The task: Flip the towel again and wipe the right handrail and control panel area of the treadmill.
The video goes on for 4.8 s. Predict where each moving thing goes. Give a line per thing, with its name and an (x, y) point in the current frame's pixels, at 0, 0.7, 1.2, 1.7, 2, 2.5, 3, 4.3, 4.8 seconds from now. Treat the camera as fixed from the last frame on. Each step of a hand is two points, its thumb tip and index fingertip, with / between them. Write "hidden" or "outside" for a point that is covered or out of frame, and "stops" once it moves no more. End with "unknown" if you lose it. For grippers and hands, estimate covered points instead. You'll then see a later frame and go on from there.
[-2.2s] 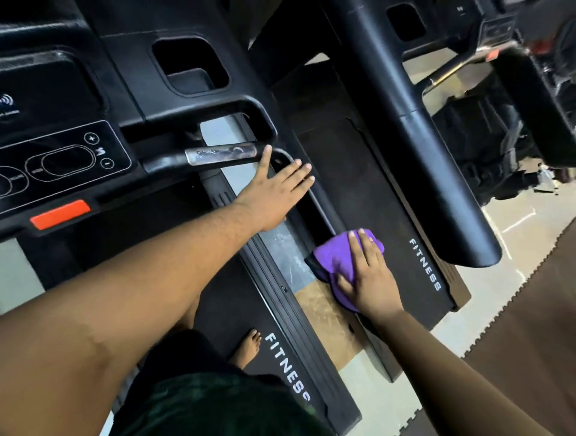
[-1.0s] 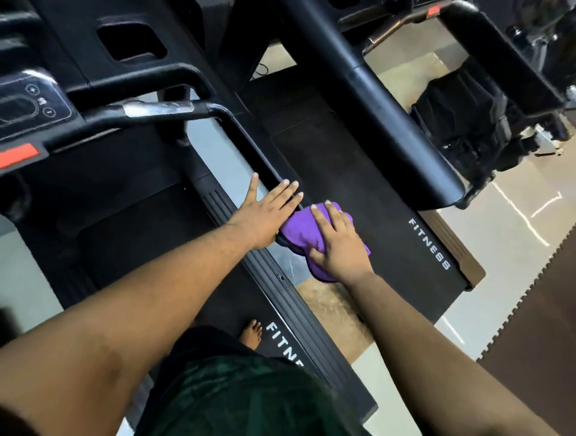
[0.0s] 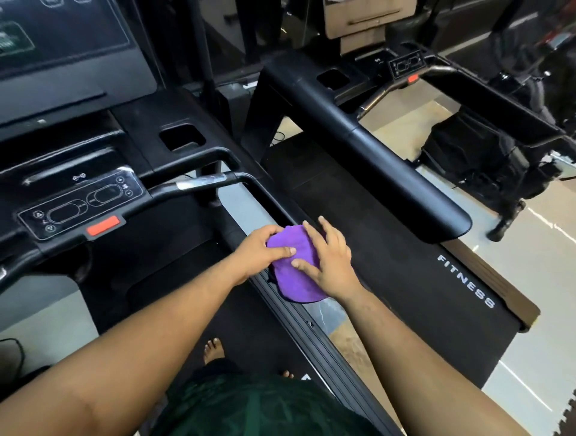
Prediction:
purple microfiber towel: (298, 263) (197, 203) (198, 178) (200, 181) (202, 183) (200, 184) (215, 181) (172, 152) (158, 144)
left hand: (295, 252)/(290, 241) (176, 188)/(167, 186) (156, 185)/(143, 165) (161, 188)/(145, 164) (166, 195)/(147, 166) (166, 197)/(151, 167) (166, 195)/(152, 168) (155, 135)/(149, 133) (135, 159)/(113, 141)
right hand: (293, 258)/(306, 224) (194, 187)/(216, 180) (161, 200)/(177, 189) (174, 205)/(178, 184) (181, 214)/(181, 185) (174, 212)/(185, 187) (202, 204)/(204, 182) (167, 134)/(182, 130) (131, 144)/(129, 126)

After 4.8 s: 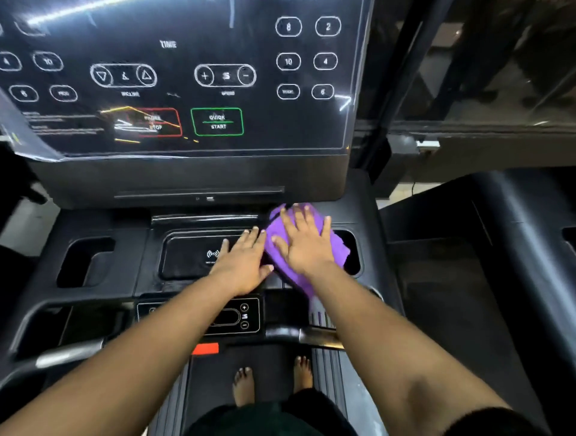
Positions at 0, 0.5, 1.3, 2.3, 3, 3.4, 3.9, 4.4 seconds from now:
purple microfiber towel: (304, 247) (344, 239) (363, 276) (352, 272) (350, 272) (366, 280) (367, 279) (356, 286)
left hand: (272, 265)/(262, 229) (293, 272)/(283, 229) (311, 286)/(295, 232) (294, 307)/(294, 231) (296, 305)/(295, 231) (296, 305)/(294, 233) (296, 305)/(295, 231) (302, 302)/(295, 232)
right hand: (277, 238)/(286, 211) (332, 224)/(341, 204) (348, 268)/(367, 242) (330, 269)/(333, 249) (323, 261)/(323, 259) (349, 290)/(360, 258) (345, 269)/(372, 246) (343, 294)/(347, 262)

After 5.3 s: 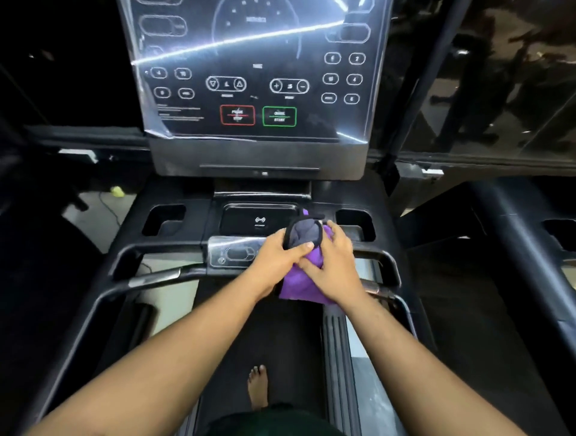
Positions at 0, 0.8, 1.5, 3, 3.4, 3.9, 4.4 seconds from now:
purple microfiber towel: (306, 261) (171, 277) (166, 279) (178, 276) (160, 280) (151, 282) (136, 242)
left hand: (311, 246)/(310, 232) (159, 269)/(148, 257) (122, 297)/(116, 272) (116, 301)/(114, 271) (119, 297)/(115, 271) (135, 279)/(130, 268) (117, 237)/(97, 224)
right hand: (298, 256)/(318, 225) (182, 257)/(194, 233) (154, 316)/(157, 281) (164, 303)/(177, 274) (147, 301)/(150, 267) (150, 276)/(164, 255) (129, 233)/(132, 213)

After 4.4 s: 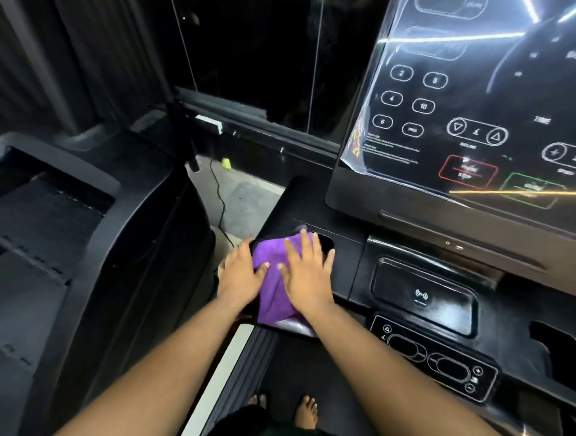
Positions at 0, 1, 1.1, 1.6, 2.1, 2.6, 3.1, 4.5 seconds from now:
purple microfiber towel: (284, 274) (294, 270) (304, 274) (308, 274) (322, 268) (333, 254) (318, 242) (317, 267)
left hand: (266, 262)/(250, 239) (266, 261)/(256, 240) (268, 262)/(257, 241) (269, 262)/(260, 241) stops
right hand: (282, 264)/(287, 239) (277, 280)/(286, 252) (284, 285)/(303, 263) (279, 275)/(301, 263) (298, 284)/(321, 258) (304, 252)/(329, 229) (292, 249)/(308, 221) (292, 256)/(303, 266)

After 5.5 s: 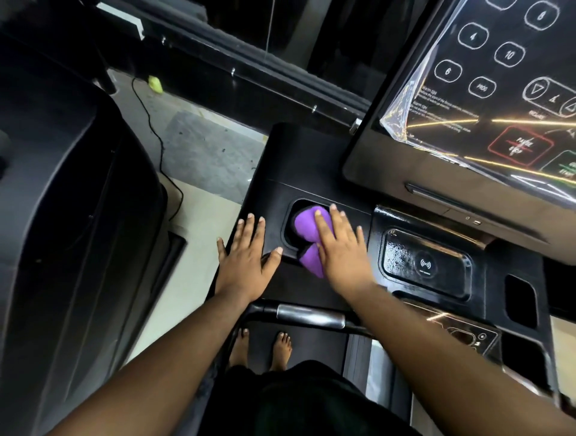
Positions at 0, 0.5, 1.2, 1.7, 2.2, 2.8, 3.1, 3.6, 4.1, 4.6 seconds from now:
purple microfiber towel: (317, 237) (320, 224) (296, 204) (303, 233) (349, 227) (332, 263) (339, 300) (343, 402) outside outside
left hand: (276, 249)/(259, 219) (277, 248)/(259, 217) (273, 245)/(248, 214) (264, 280)/(245, 244) (273, 287)/(255, 246) (277, 288)/(257, 246) (351, 303)/(333, 289) (349, 395)/(338, 366) outside outside
right hand: (319, 244)/(321, 213) (304, 226)/(311, 195) (289, 213)/(284, 187) (299, 244)/(299, 222) (337, 241)/(346, 216) (329, 277)/(333, 250) (339, 304)/(336, 269) (361, 403)/(350, 327) outside/(335, 409) outside

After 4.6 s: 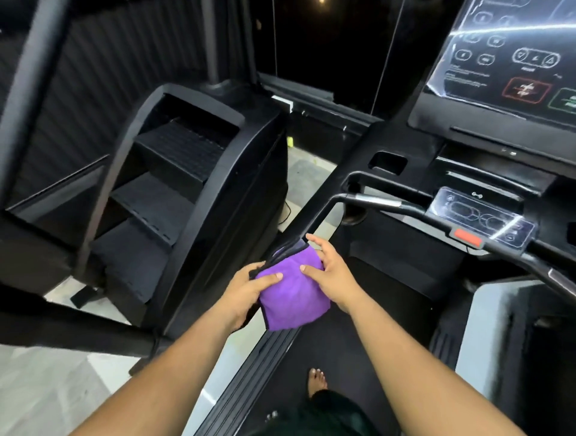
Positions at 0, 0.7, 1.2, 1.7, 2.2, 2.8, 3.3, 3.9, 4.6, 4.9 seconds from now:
purple microfiber towel: (291, 288) (257, 280) (271, 301) (283, 257) (295, 241) (307, 229) (309, 229) (309, 219) (330, 201) (315, 213)
left hand: (285, 278)/(278, 268) (238, 287)/(248, 278) (256, 289)/(255, 267) (255, 290)/(254, 268) (284, 267)/(281, 248) (301, 255)/(289, 237) stops
right hand: (302, 269)/(304, 239) (257, 270)/(288, 259) (278, 284)/(261, 283) (288, 247)/(303, 248) (301, 230)/(314, 230) (305, 224)/(313, 225) (313, 221)/(310, 222) (310, 211)/(331, 208) (317, 193)/(333, 183) (308, 206)/(315, 195)

